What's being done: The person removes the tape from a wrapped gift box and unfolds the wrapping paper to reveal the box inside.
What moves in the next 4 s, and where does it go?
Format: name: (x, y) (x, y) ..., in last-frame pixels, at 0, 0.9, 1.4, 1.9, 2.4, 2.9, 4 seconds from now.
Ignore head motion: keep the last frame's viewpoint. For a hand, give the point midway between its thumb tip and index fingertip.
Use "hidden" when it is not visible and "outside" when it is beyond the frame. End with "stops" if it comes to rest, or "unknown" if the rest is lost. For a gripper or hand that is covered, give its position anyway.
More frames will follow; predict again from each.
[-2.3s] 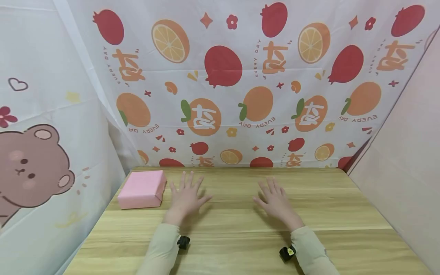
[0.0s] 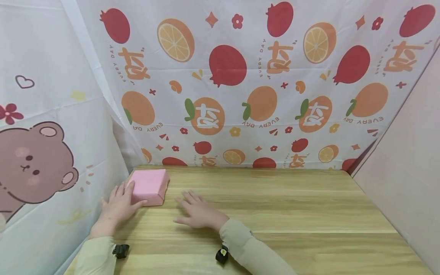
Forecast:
gift box with pink wrapping paper: (146, 187) (147, 187) (149, 187) (157, 187) (166, 188) (175, 188) (201, 192)
left hand: (127, 191) (120, 193) (123, 194) (131, 195) (140, 195) (148, 196) (174, 202)
right hand: (162, 210) (143, 208) (146, 208) (154, 208) (165, 208) (175, 208) (205, 211)

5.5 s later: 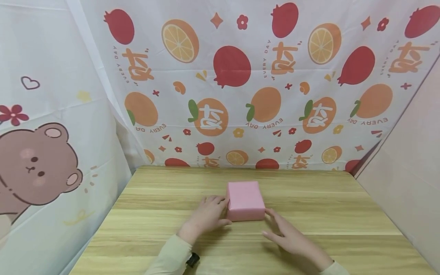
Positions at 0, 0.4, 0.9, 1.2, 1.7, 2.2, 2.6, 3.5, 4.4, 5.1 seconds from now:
gift box with pink wrapping paper: (245, 200) (248, 201) (248, 201) (248, 201) (248, 202) (247, 197) (246, 194) (249, 189) (250, 192) (249, 196)
left hand: (218, 210) (219, 206) (217, 189) (217, 190) (223, 191) (221, 185) (219, 183) (221, 188) (223, 194) (221, 203)
right hand: (254, 220) (257, 216) (256, 187) (253, 188) (249, 194) (250, 189) (253, 185) (256, 189) (257, 198) (255, 207)

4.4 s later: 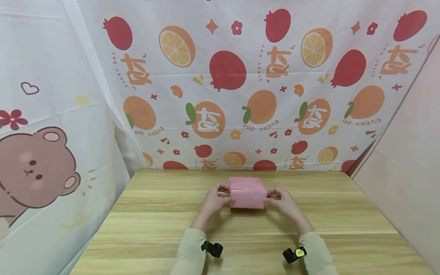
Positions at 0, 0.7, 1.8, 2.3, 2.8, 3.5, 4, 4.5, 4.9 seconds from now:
left hand: (221, 195) (219, 204) (220, 196) (221, 199) stops
right hand: (254, 199) (252, 207) (262, 182) (249, 180) (247, 187) (247, 186) (247, 187) (253, 186) (255, 187)

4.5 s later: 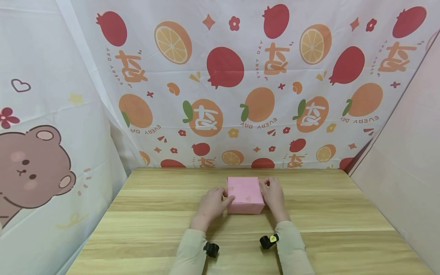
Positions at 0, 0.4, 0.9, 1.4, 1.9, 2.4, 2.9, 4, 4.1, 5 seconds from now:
right hand: (251, 184) (253, 185) (257, 187) (260, 185) (260, 183) (256, 183) (249, 182) (237, 184) (237, 183) (242, 183)

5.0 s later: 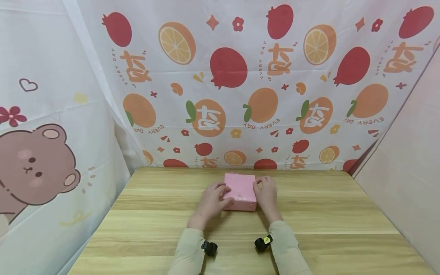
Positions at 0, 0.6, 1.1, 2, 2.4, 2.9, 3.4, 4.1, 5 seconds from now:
left hand: (221, 195) (221, 196) (221, 196) (225, 199) (231, 200) (237, 204) (239, 203) (229, 198) (228, 197)

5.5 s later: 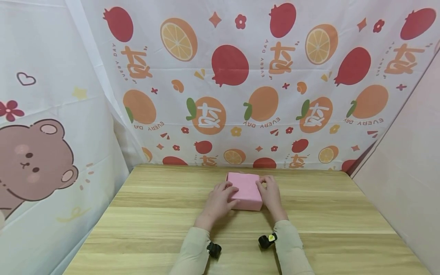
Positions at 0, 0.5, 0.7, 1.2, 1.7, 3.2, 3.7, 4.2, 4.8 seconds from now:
left hand: (228, 196) (227, 196) (228, 196) (228, 194) (223, 185) (222, 180) (224, 188) (222, 211) (220, 259)
right hand: (247, 183) (256, 183) (259, 183) (256, 179) (245, 176) (243, 179) (246, 191) (256, 208) (258, 246)

